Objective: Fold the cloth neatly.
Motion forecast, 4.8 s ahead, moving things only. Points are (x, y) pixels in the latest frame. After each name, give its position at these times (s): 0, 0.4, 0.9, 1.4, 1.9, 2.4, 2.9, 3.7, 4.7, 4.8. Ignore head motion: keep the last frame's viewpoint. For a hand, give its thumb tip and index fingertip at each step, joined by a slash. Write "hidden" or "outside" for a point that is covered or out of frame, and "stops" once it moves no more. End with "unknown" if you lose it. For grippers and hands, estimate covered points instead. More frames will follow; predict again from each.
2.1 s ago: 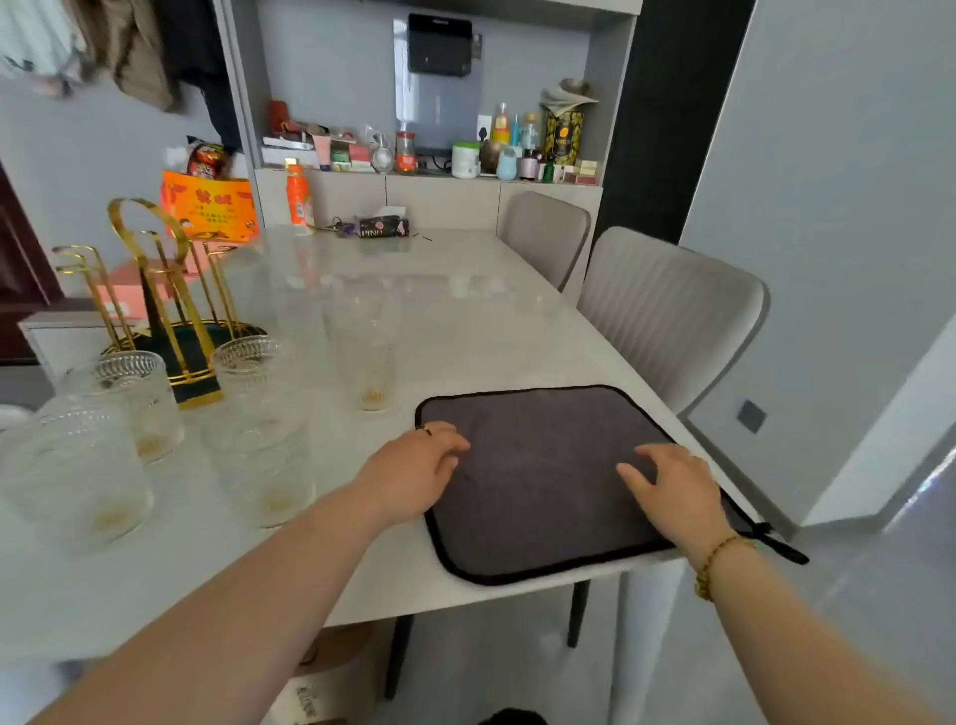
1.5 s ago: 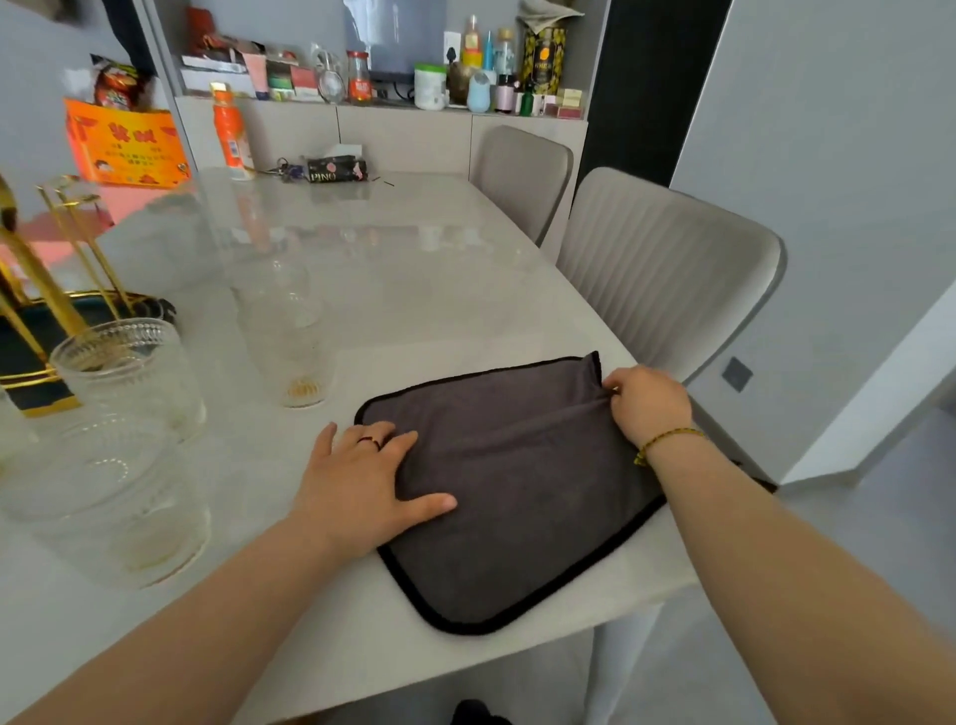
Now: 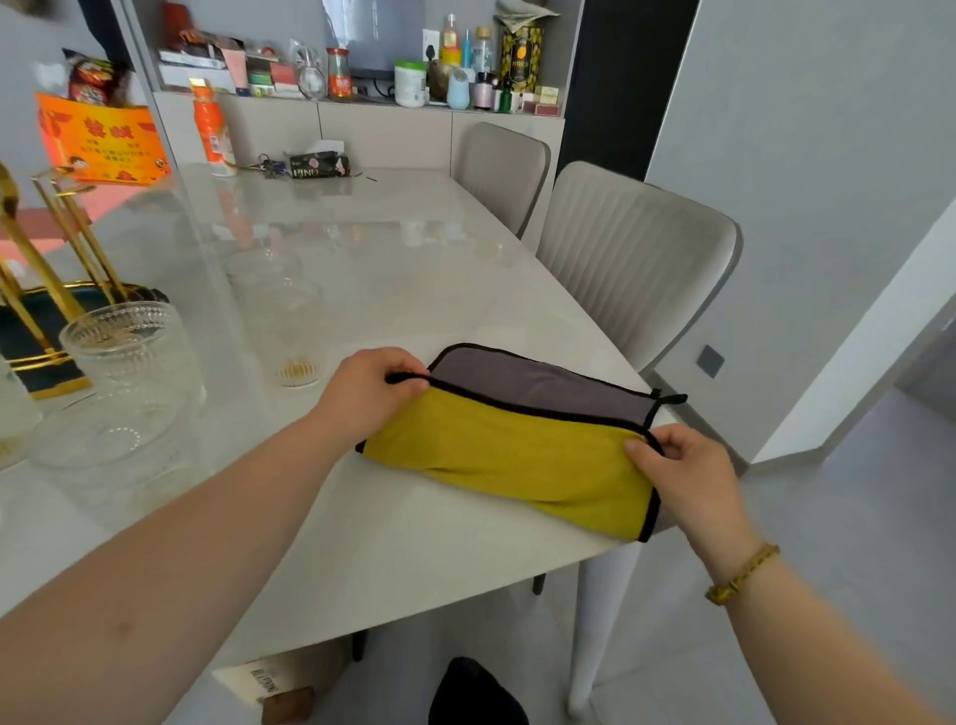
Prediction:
yellow and grey cloth with black trim: (515, 441) (526, 431) (540, 440) (530, 444) (535, 450) (535, 437) (527, 463) (491, 459) (452, 491) (454, 484)
left hand: (421, 376)/(430, 374) (433, 444)/(434, 417) (461, 467)/(453, 470) (430, 398)/(426, 401) (453, 365)/(463, 345) (456, 333)/(463, 331) (411, 459)/(429, 454) (446, 514)/(430, 523) (336, 676)/(384, 556) (367, 588)/(379, 537)
right hand: (624, 433)/(629, 442) (574, 491)/(592, 475) (650, 510)/(646, 516) (613, 416)/(606, 425) (621, 388)/(620, 362) (627, 369)/(619, 365) (622, 524)/(626, 523) (601, 448)/(579, 444) (412, 589)/(418, 570) (417, 554)/(435, 577)

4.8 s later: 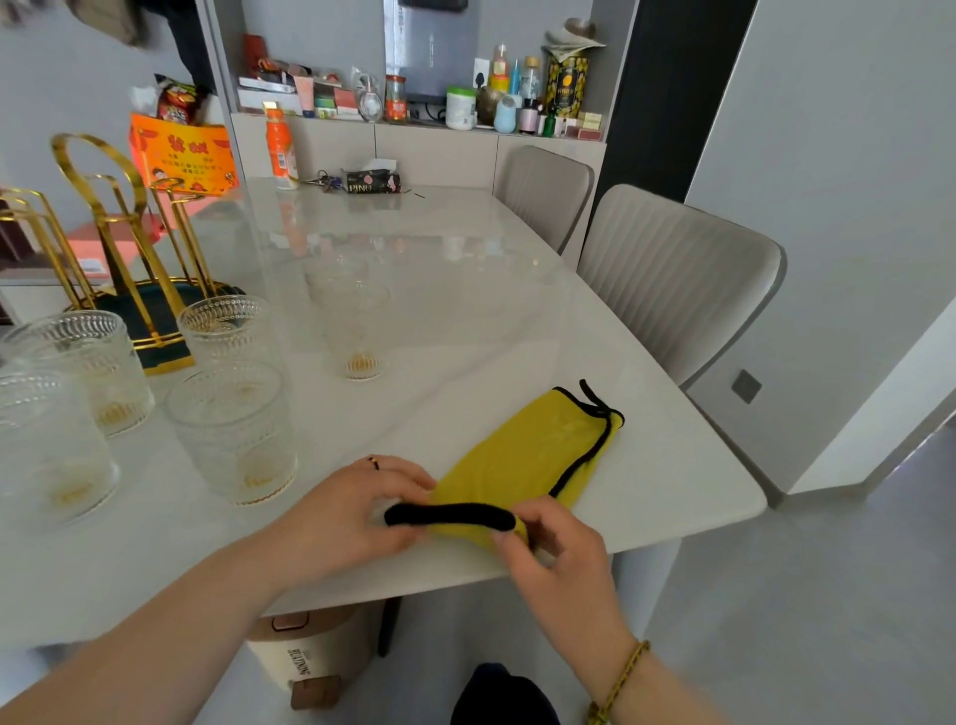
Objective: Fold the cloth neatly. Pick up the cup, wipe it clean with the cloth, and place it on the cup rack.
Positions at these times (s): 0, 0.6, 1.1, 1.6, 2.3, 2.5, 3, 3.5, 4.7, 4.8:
yellow and grey cloth with black trim: (515, 463) (538, 458) (548, 437) (563, 423) (558, 384) (511, 400) (464, 441) (405, 466) (432, 387) (440, 371)
clear embossed glass cup: (235, 433) (235, 433) (235, 433) (235, 433) (235, 433) (235, 433) (235, 433) (235, 433) (312, 379) (343, 365)
left hand: (438, 547)/(447, 505) (512, 432)/(510, 388) (489, 483)/(518, 437) (555, 377)/(548, 360) (537, 334)/(539, 334) (510, 350)/(510, 341) (443, 369)/(420, 325) (382, 391)/(393, 367) (336, 389)/(272, 346) (366, 367)/(323, 344)
right hand: (480, 523)/(497, 543) (559, 450)/(576, 418) (543, 480)/(537, 473) (601, 388)/(605, 377) (600, 370)/(605, 373) (557, 385)/(557, 380) (458, 411)/(460, 408) (402, 436)/(394, 423) (432, 367)/(432, 347) (429, 357)/(438, 339)

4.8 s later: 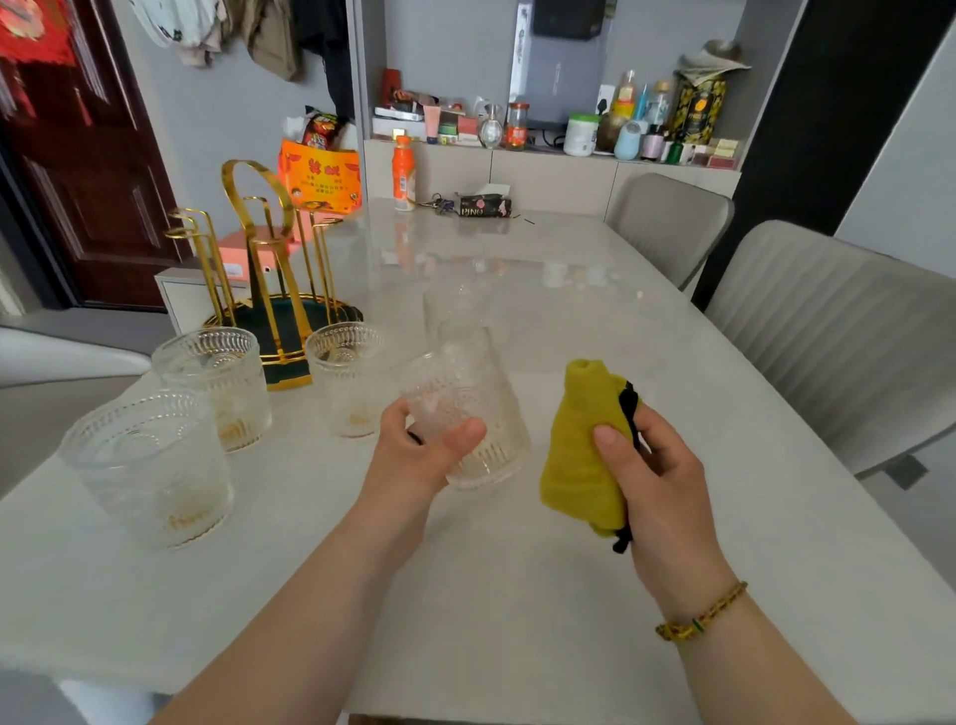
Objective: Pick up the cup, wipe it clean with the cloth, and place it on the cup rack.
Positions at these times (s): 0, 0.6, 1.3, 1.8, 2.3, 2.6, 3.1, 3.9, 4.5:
yellow and grey cloth with black trim: (586, 448) (576, 388) (532, 412) (542, 424) (543, 421) (585, 377) (545, 397) (530, 415) (541, 409)
clear embossed glass cup: (463, 416) (503, 375) (453, 380) (456, 371) (461, 370) (511, 412) (475, 373) (450, 356) (467, 359)
left hand: (493, 425)/(443, 389) (511, 376)/(514, 371) (460, 378)/(465, 364) (463, 370)/(496, 355) (465, 371)/(498, 359) (521, 416)/(514, 392) (463, 359)/(498, 357) (455, 362)/(494, 351) (467, 369)/(505, 351)
right hand: (575, 430)/(586, 408) (551, 369)/(565, 358) (515, 409)/(515, 395) (529, 408)/(540, 407) (531, 399)/(535, 392) (573, 369)/(578, 337) (543, 399)/(532, 347) (522, 410)/(513, 389) (528, 398)/(520, 380)

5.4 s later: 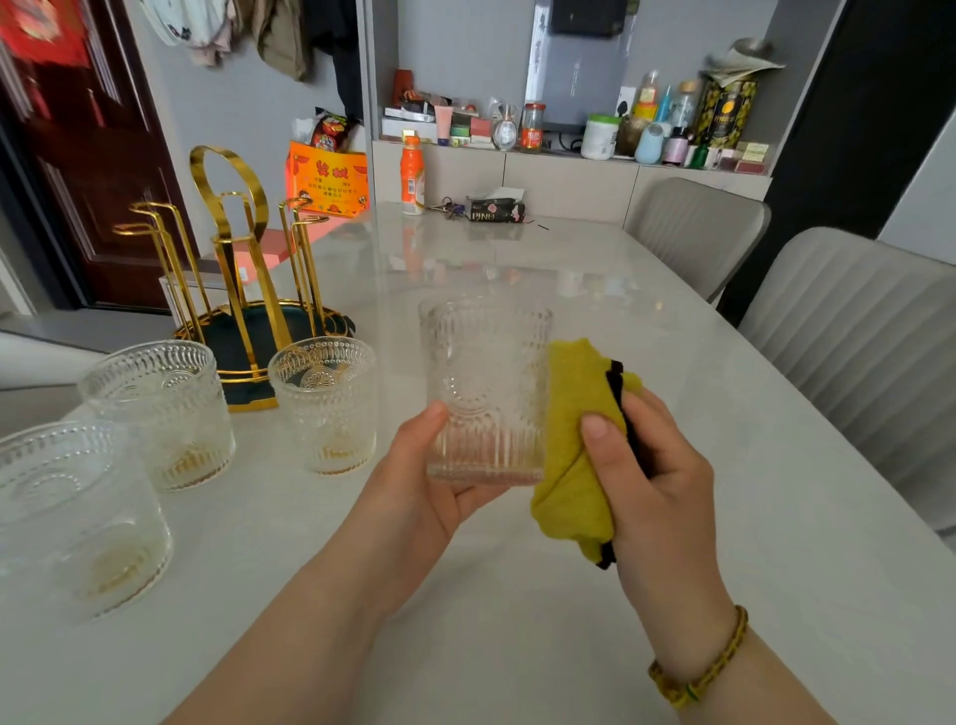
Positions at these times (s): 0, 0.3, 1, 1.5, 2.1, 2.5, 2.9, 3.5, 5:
yellow and grey cloth with black trim: (580, 445) (574, 447) (613, 426) (610, 431) (606, 433) (578, 433) (561, 430) (562, 435) (553, 438)
clear embossed glass cup: (487, 392) (483, 407) (515, 416) (507, 415) (510, 409) (489, 393) (477, 407) (481, 396) (472, 371)
left hand: (461, 403)/(506, 395) (512, 451)/(513, 400) (512, 448)/(531, 418) (504, 441)/(537, 409) (505, 441)/(543, 410) (479, 426)/(503, 396) (512, 457)/(498, 395) (471, 420)/(533, 401) (421, 391)/(480, 374)
right hand: (589, 426)/(569, 383) (567, 434)/(558, 393) (622, 412)/(612, 368) (607, 426)/(598, 368) (608, 418)/(595, 390) (562, 445)/(566, 364) (538, 445)/(550, 392) (553, 457)/(537, 393) (540, 453)/(540, 393)

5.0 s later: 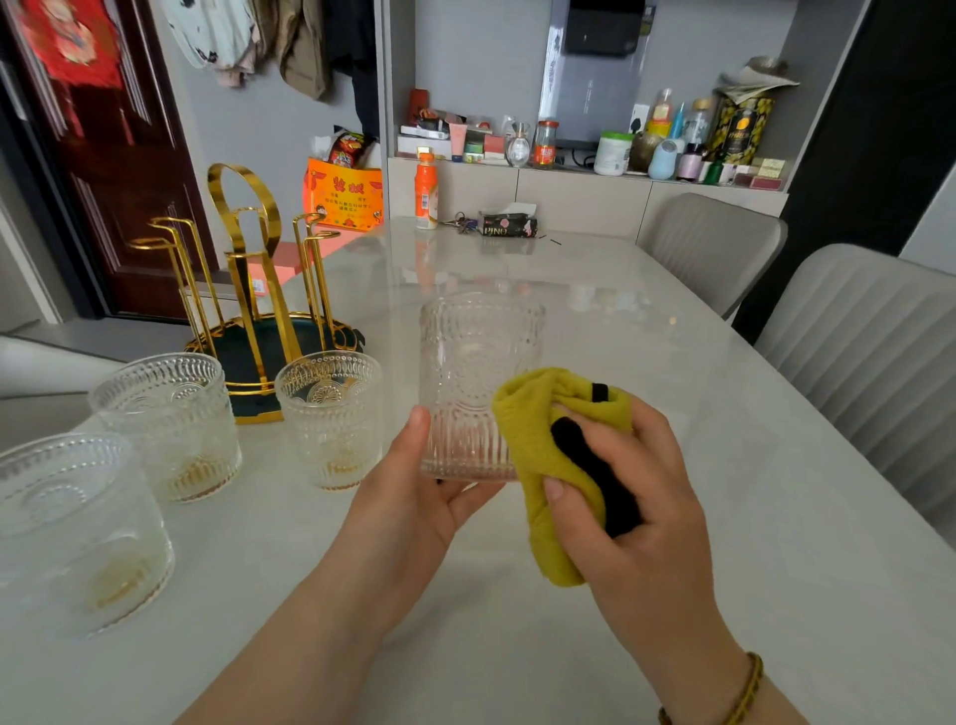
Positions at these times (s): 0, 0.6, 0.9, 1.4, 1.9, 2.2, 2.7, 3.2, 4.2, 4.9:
yellow and grey cloth with black trim: (560, 460) (587, 466) (577, 459) (591, 465) (552, 473) (599, 464) (611, 462) (615, 454) (588, 472) (563, 476)
clear embossed glass cup: (478, 389) (496, 413) (493, 409) (500, 423) (484, 402) (508, 419) (512, 428) (522, 419) (498, 422) (471, 406)
left hand: (425, 409)/(487, 392) (491, 473)/(545, 442) (480, 461)/(536, 436) (495, 465)/(537, 438) (468, 450)/(534, 429) (487, 468)/(551, 431) (500, 465)/(555, 430) (505, 466)/(507, 424) (495, 472)/(544, 445) (470, 449)/(528, 419)
right hand: (546, 476)/(546, 414) (568, 439)/(587, 404) (566, 471)/(564, 412) (578, 475)/(574, 408) (543, 492)/(520, 430) (596, 443)/(589, 403) (601, 455)/(593, 401) (600, 450)/(604, 397) (578, 454)/(582, 416) (538, 471)/(534, 437)

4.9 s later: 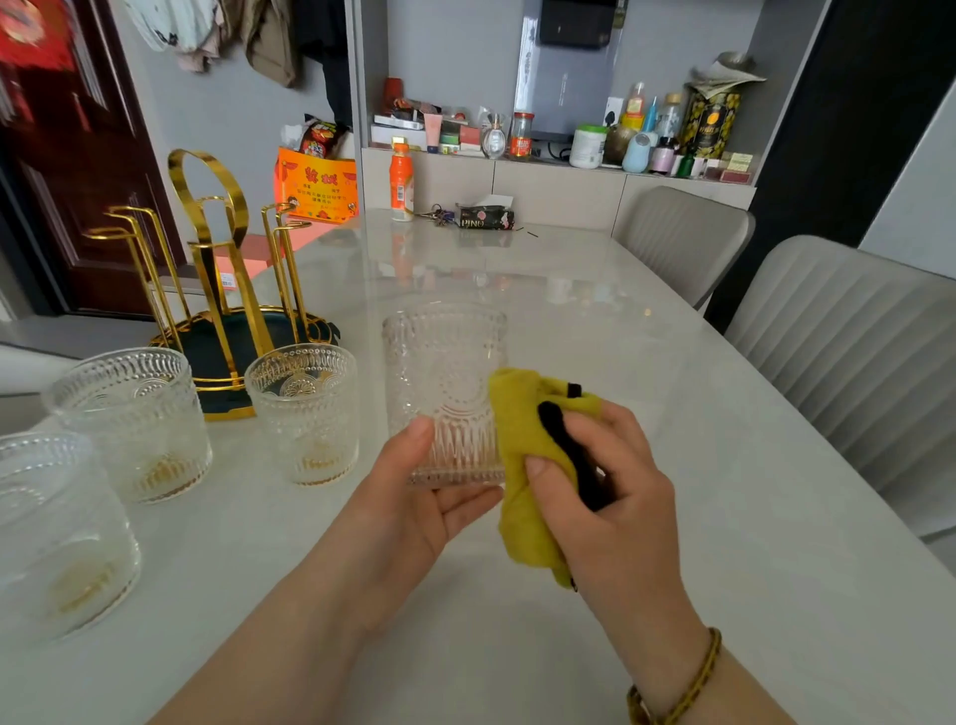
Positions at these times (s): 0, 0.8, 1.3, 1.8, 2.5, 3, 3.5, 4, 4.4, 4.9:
yellow and grey cloth with black trim: (538, 463) (650, 405) (632, 451) (572, 466) (523, 489) (471, 456) (474, 471) (477, 477) (501, 452) (503, 445)
clear embossed glass cup: (445, 396) (521, 464) (532, 488) (527, 474) (499, 480) (465, 452) (472, 470) (477, 473) (493, 451) (497, 443)
left hand: (443, 438)/(503, 409) (504, 541)/(522, 445) (527, 617)/(535, 454) (491, 550)/(520, 431) (451, 437)/(526, 482) (435, 452)/(458, 382) (449, 402)/(489, 424) (456, 405)/(484, 429) (433, 493)/(459, 372) (426, 438)/(478, 381)
right hand: (513, 460)/(509, 425) (630, 392)/(666, 303) (588, 433)/(562, 397) (558, 408)/(556, 400) (526, 524)/(508, 475) (531, 521)/(463, 422) (497, 500)/(459, 449) (491, 521)/(452, 448) (515, 471)/(519, 451) (531, 447)/(515, 428)

